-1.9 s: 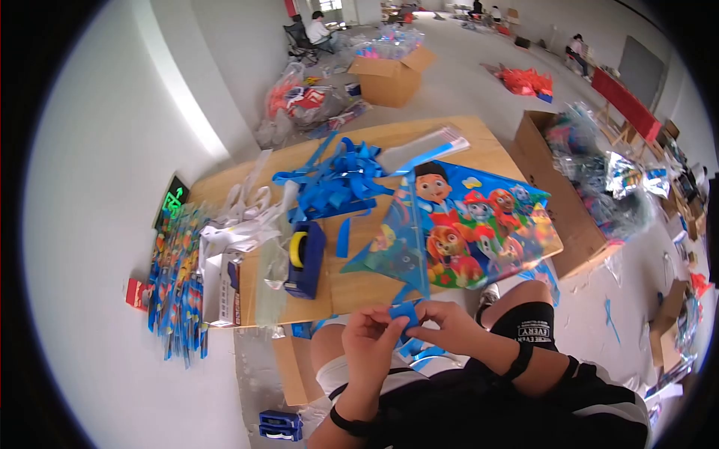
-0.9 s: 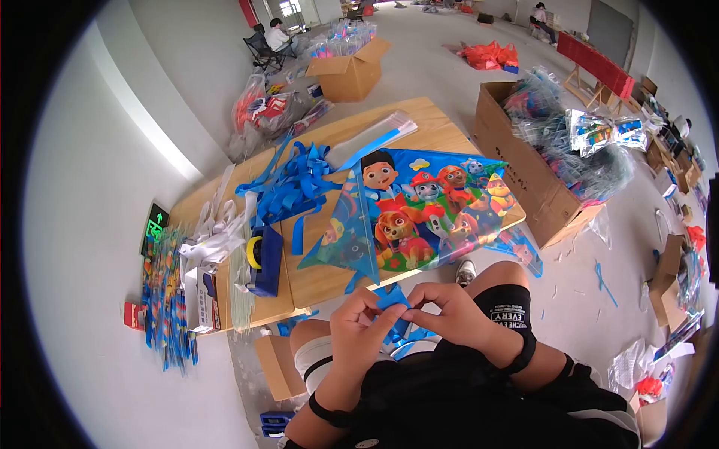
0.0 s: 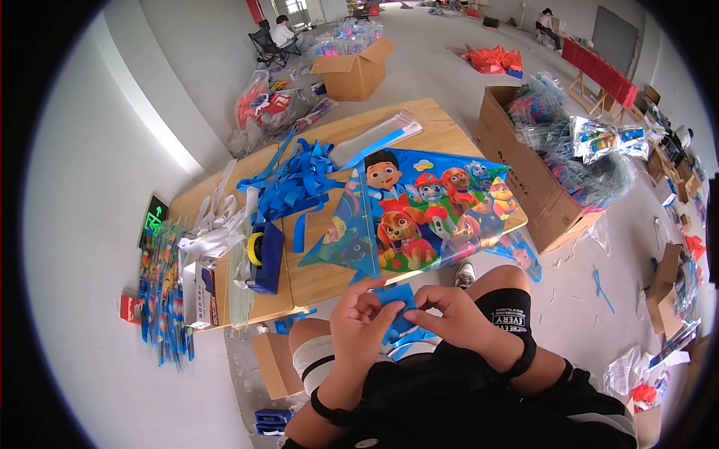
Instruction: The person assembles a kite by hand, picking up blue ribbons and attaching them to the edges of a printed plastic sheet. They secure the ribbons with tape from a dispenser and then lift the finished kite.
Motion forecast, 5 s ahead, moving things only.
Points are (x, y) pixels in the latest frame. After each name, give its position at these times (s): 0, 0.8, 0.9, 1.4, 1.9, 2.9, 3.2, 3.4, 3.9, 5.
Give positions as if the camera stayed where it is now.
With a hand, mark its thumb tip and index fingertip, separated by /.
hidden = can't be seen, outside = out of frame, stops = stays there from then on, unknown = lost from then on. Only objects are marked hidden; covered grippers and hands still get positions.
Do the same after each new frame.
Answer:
blue ribbon: (397, 303) (412, 287) (405, 297) (399, 302) (401, 302) (398, 296) (402, 293) (405, 291) (537, 234) (561, 247)
blue ribbon: hidden hidden hidden hidden hidden hidden hidden hidden (310, 248) (240, 191)
left hand: (399, 306)/(382, 280) (374, 301)/(367, 293) (375, 303)/(366, 294) (381, 309)/(355, 279) (382, 309)/(360, 275) (391, 316)/(375, 292) (388, 312)/(374, 293) (386, 311)/(375, 299) (244, 211)/(245, 208) (233, 178)/(231, 178)
right hand: (407, 317)/(411, 314) (416, 304)/(418, 297) (409, 313)/(411, 304) (403, 321)/(407, 313) (403, 322)/(407, 312) (407, 311)/(409, 306) (405, 310)/(406, 304) (411, 300)/(410, 295) (599, 234)/(592, 231) (612, 269)/(608, 263)

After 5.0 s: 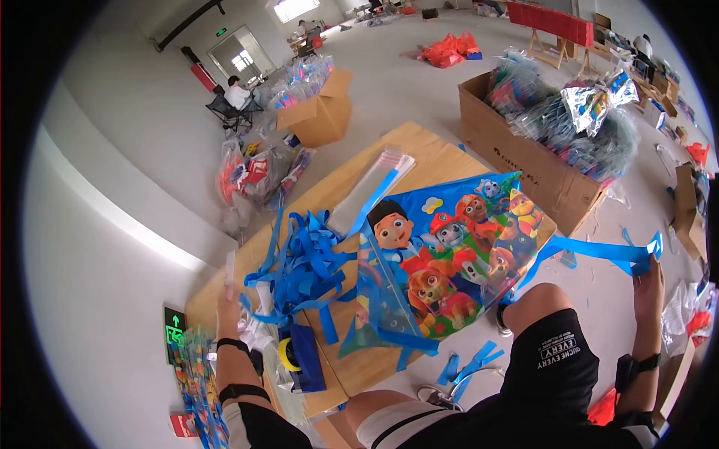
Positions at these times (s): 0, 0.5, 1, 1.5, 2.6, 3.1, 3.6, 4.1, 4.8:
blue ribbon: (601, 251) (588, 256) (591, 254) (563, 289) (568, 310) (566, 330) (508, 356) (511, 356) (564, 335)
blue ribbon: (249, 299) (331, 314) (287, 274) (271, 281) (258, 309) (260, 307) (263, 354) stops
blue ribbon: hidden hidden hidden hidden hidden hidden hidden (501, 360) (405, 357)
left hand: (236, 288)/(235, 286) (391, 320)/(374, 314) (269, 268)/(276, 275) (255, 278)/(270, 281) (222, 303)/(236, 305) (225, 288)/(227, 286) (505, 380)/(497, 372) (518, 387)/(517, 378) (363, 351)/(362, 341)
right hand: (655, 259)/(650, 253) (637, 259)/(631, 253) (639, 262)/(633, 255) (602, 291)/(603, 289) (592, 316)/(595, 307) (580, 341)/(582, 331) (519, 384)/(521, 371) (522, 372)/(523, 360) (571, 329)/(572, 327)

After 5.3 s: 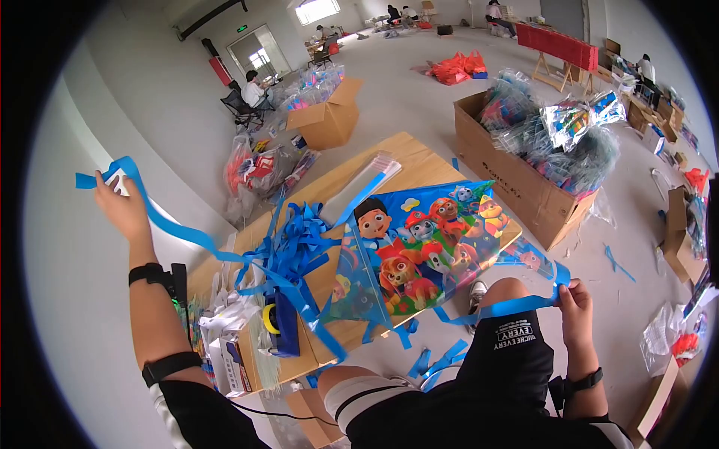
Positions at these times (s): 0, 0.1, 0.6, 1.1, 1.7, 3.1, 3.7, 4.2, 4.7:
blue ribbon: (522, 304) (521, 304) (501, 308) (424, 367) (407, 342) (450, 343) (451, 340) (451, 338) (400, 361)
blue ribbon: (202, 239) (227, 256) (321, 313) (322, 323) stops
left hand: (122, 175)/(98, 169) (158, 183)/(135, 163) (313, 281)/(313, 272) (430, 380)/(437, 357) (405, 330)/(398, 327) (262, 339)/(270, 344) (254, 335)/(268, 340) (283, 361)/(283, 363) (313, 361)/(355, 354)
right hand: (562, 286)/(562, 288) (563, 285)/(562, 288) (519, 315)/(522, 313) (432, 369)/(425, 371) (430, 356)/(422, 348) (469, 339)/(472, 337) (466, 341)/(470, 338) (468, 341)/(470, 338) (405, 372)/(407, 362)

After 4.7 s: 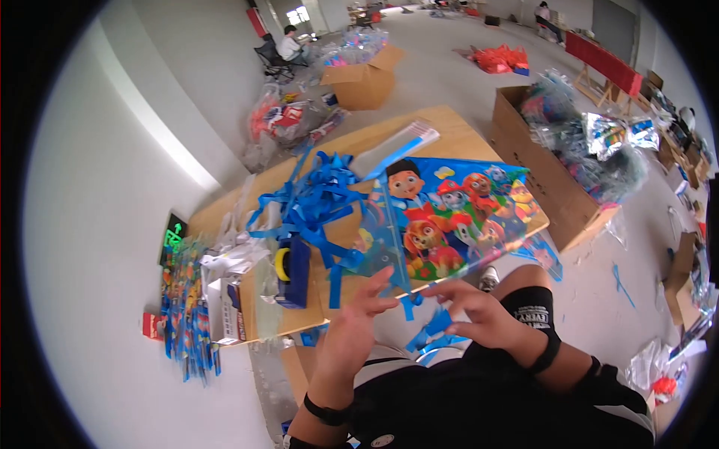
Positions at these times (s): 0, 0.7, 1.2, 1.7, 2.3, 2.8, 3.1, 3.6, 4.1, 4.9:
blue ribbon: (440, 319) (492, 307) (486, 315) (465, 330) (468, 323) (471, 315) (473, 316) (468, 317) (465, 324) (471, 317)
left hand: (347, 306)/(395, 304) (473, 313)/(479, 301) (469, 316)/(468, 296) (453, 319)/(455, 313) (465, 323)/(443, 276) (431, 302)/(458, 298) (430, 300)/(458, 301) (428, 300)/(454, 300) (429, 300)/(446, 296) (436, 299)/(457, 303)
right hand: (445, 331)/(449, 320) (492, 313)/(493, 307) (491, 324)/(487, 321) (479, 338)/(477, 333) (477, 333)/(477, 328) (478, 318)/(484, 321) (475, 318)/(481, 322) (475, 320)/(480, 324) (474, 325)/(477, 329) (476, 320)/(479, 325)

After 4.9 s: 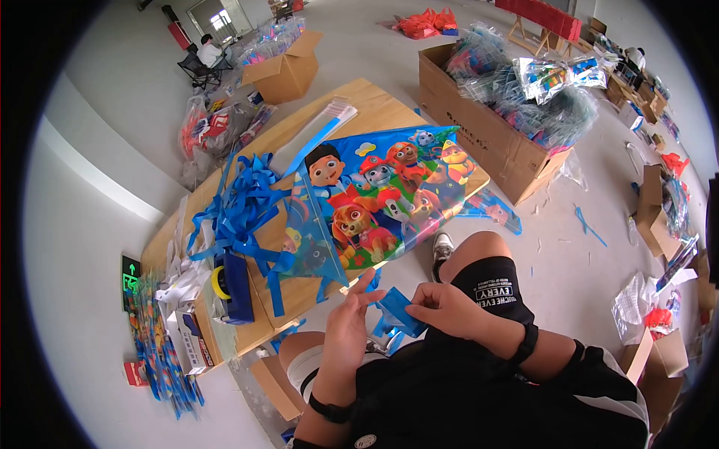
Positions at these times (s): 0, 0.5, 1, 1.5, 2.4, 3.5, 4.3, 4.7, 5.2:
blue ribbon: (400, 309) (401, 310) (400, 308) (404, 311) (386, 280) (382, 284) (382, 285) (383, 285) (373, 286)
left hand: (352, 298)/(380, 297) (350, 297)/(377, 293) (350, 299)/(380, 297) (369, 302)/(379, 290) (386, 242)/(380, 241) (387, 241)/(381, 239) (387, 241)/(381, 239) (388, 240)/(382, 237) (372, 242)/(381, 233)
right hand: (409, 310)/(415, 314) (408, 311)/(415, 314) (405, 315)/(407, 311) (406, 308)/(414, 311) (405, 272)/(409, 276) (407, 268)/(414, 273) (406, 270)/(412, 274) (406, 270)/(412, 274) (412, 275)/(411, 262)

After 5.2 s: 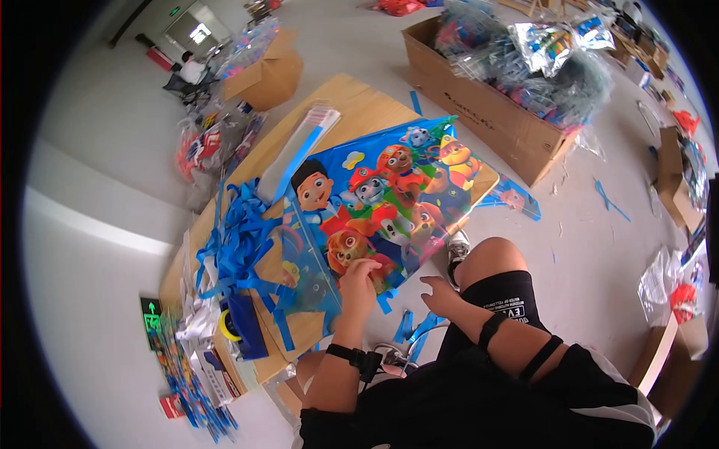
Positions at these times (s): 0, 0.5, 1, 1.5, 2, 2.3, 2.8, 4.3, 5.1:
blue ribbon: (385, 299) (401, 271) (375, 303) (375, 303) (375, 303) (375, 303) (375, 303) (375, 303) hidden
blue ribbon: (280, 319) (280, 319) (280, 319) (280, 319) (280, 323) (281, 322) (264, 364) (374, 390) (346, 387)
left hand: (369, 275)/(377, 264) (374, 294)/(382, 271) (337, 332)/(327, 324) (296, 345)/(279, 343) (291, 347)/(280, 347) (291, 349)/(284, 350) (278, 384)/(262, 373) (360, 379)/(368, 353) (330, 393)/(328, 383)
right hand: (420, 297)/(418, 281) (425, 293)/(420, 283) (425, 294)/(421, 292) (420, 305)/(417, 306) (422, 313)/(419, 314) (421, 315)/(418, 316) (391, 337)/(381, 324) (406, 426)/(390, 403) (351, 411)/(345, 404)

